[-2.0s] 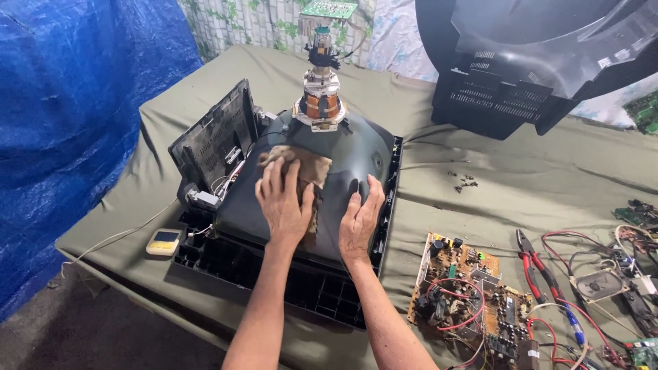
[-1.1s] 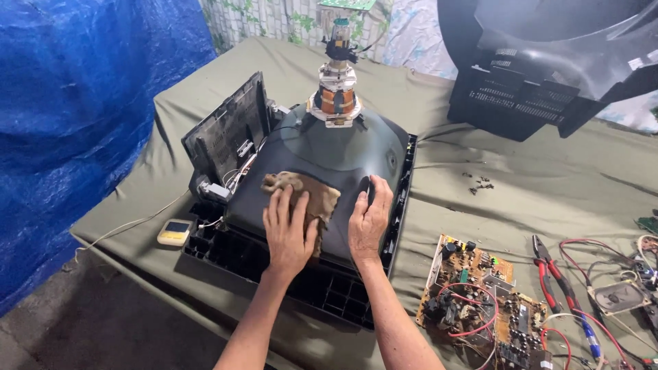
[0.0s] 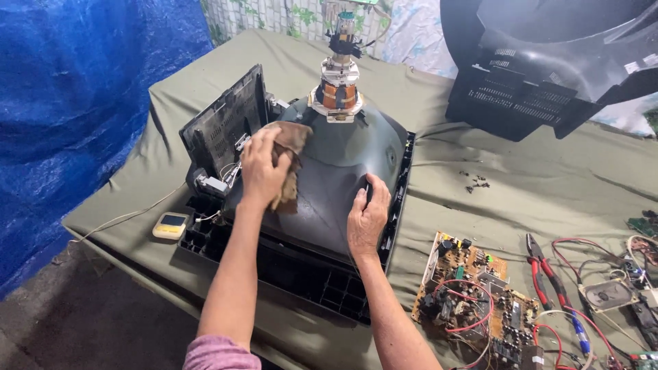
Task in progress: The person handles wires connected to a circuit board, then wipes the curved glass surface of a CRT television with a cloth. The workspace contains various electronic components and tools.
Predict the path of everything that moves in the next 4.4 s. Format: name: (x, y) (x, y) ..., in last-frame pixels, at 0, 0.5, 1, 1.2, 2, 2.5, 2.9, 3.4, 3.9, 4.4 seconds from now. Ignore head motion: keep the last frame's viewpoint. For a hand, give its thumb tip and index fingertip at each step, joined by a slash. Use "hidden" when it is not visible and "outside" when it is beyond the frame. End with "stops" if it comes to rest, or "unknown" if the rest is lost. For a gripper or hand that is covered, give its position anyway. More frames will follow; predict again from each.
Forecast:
brown cleaning cloth: (286, 156) (301, 194) (267, 175) (253, 195) (280, 170) (329, 181) (295, 178) (342, 182) (344, 166) (355, 196)
left hand: (287, 155)/(280, 132) (314, 205)/(297, 183) (268, 171)/(252, 153) (256, 191)/(233, 177) (281, 169)/(264, 147) (339, 190)/(332, 166) (305, 179)/(286, 159) (320, 175)/(320, 152) (297, 159)/(281, 142) (297, 159)/(281, 142)
right hand: (364, 190)/(367, 175) (367, 190)/(369, 175) (365, 190)/(367, 175) (366, 191)/(368, 175) (366, 191)/(368, 175) (369, 189)/(370, 174) (369, 190)/(371, 174) (332, 195)/(349, 168) (340, 163)/(344, 138) (356, 213)/(352, 184)

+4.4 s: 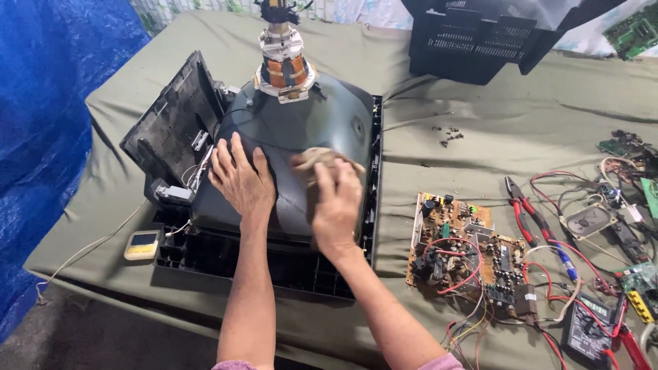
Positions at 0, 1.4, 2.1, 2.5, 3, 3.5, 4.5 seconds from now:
brown cleaning cloth: (325, 178) (350, 169) (351, 160) (315, 168) (321, 132) (304, 136) (343, 110)
right hand: (330, 195)/(319, 166) (350, 166)/(364, 147) (353, 154)/(365, 135) (300, 186)/(303, 159) (306, 137)/(317, 110) (288, 147)/(289, 119) (340, 98)/(342, 78)

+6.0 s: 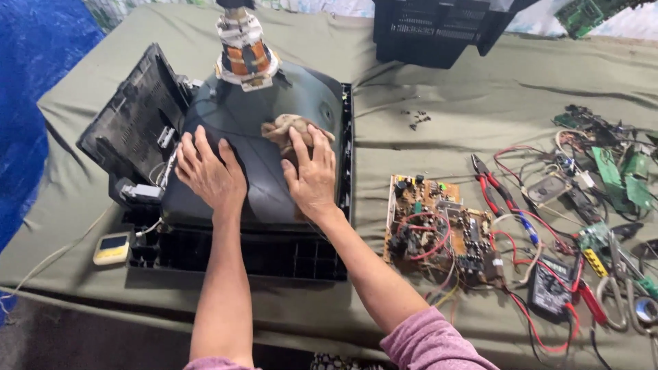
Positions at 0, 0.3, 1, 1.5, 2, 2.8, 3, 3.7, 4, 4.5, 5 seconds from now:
brown cleaning cloth: (296, 142) (296, 143) (293, 143) (293, 142) (292, 142) (293, 119) (312, 143) (308, 147) (282, 145) (294, 153) (316, 151)
right hand: (283, 160)/(292, 131) (282, 161)/(292, 131) (283, 160)/(292, 131) (283, 160)/(291, 130) (283, 159)/(292, 130) (282, 125)/(289, 97) (304, 145)/(318, 119) (303, 148)/(314, 123) (268, 163)/(271, 132) (282, 174)/(289, 142) (311, 152)/(321, 125)

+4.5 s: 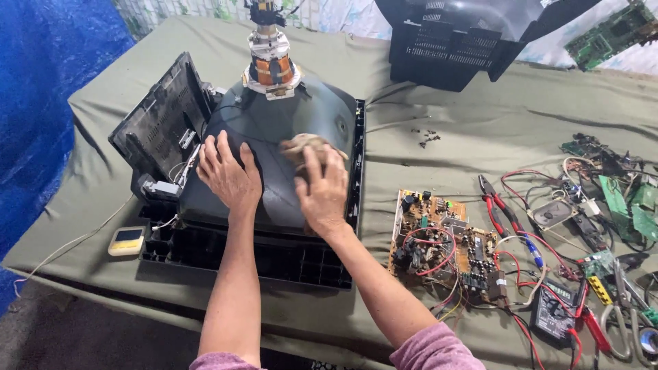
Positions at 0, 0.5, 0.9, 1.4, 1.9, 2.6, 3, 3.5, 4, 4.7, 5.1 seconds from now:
brown cleaning cloth: (311, 160) (331, 160) (316, 130) (293, 138) (314, 147) (340, 116) (330, 153) (288, 138) (304, 126) (329, 159) (268, 158)
right hand: (298, 180)/(306, 150) (326, 161)/(338, 137) (315, 122)/(318, 102) (282, 151)/(280, 127) (309, 156)/(311, 132) (345, 100)/(348, 92) (327, 150)/(340, 129) (269, 158)/(273, 124) (290, 133)/(301, 107) (325, 154)/(339, 132) (256, 180)/(255, 153)

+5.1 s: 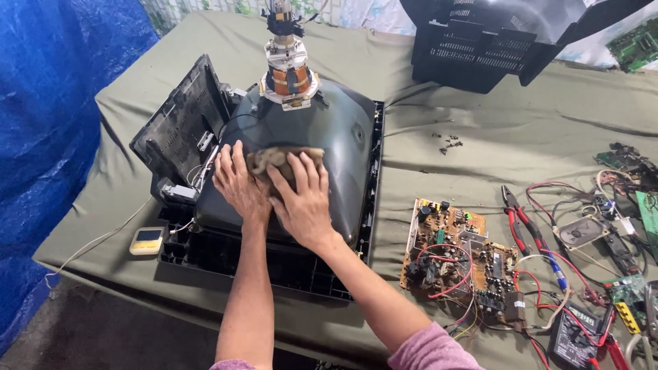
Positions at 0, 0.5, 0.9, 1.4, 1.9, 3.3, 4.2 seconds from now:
brown cleaning cloth: (282, 173) (345, 180) (263, 154) (286, 182) (243, 171) (279, 173) (287, 170)
left hand: (264, 160)/(237, 143) (250, 157)/(238, 143) (230, 167)/(222, 149) (292, 174)/(276, 148) (224, 159)/(208, 148) (291, 168)/(260, 141) (291, 174)/(274, 136)
right hand: (269, 195)/(268, 168) (340, 174)/(358, 153) (249, 174)/(249, 145) (316, 159)/(319, 130) (315, 159)/(321, 137) stops

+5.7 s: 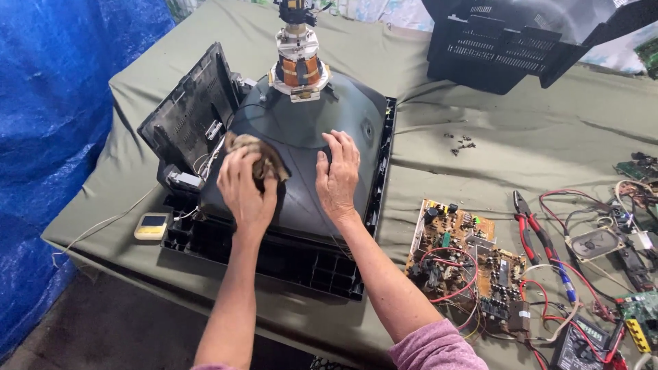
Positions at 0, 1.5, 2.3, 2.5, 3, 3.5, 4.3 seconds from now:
brown cleaning cloth: (256, 164) (281, 162) (304, 172) (268, 169) (215, 188) (272, 148) (301, 188)
left hand: (270, 172)/(262, 157) (303, 169)/(289, 151) (323, 189)/(325, 169) (285, 185)/(276, 165) (217, 182)/(201, 172) (289, 154)/(280, 137) (328, 197)/(316, 179)
right hand: (322, 152)/(323, 135) (333, 151)/(335, 130) (351, 153)/(367, 130) (349, 152)/(365, 129) (346, 152)/(360, 129) stops

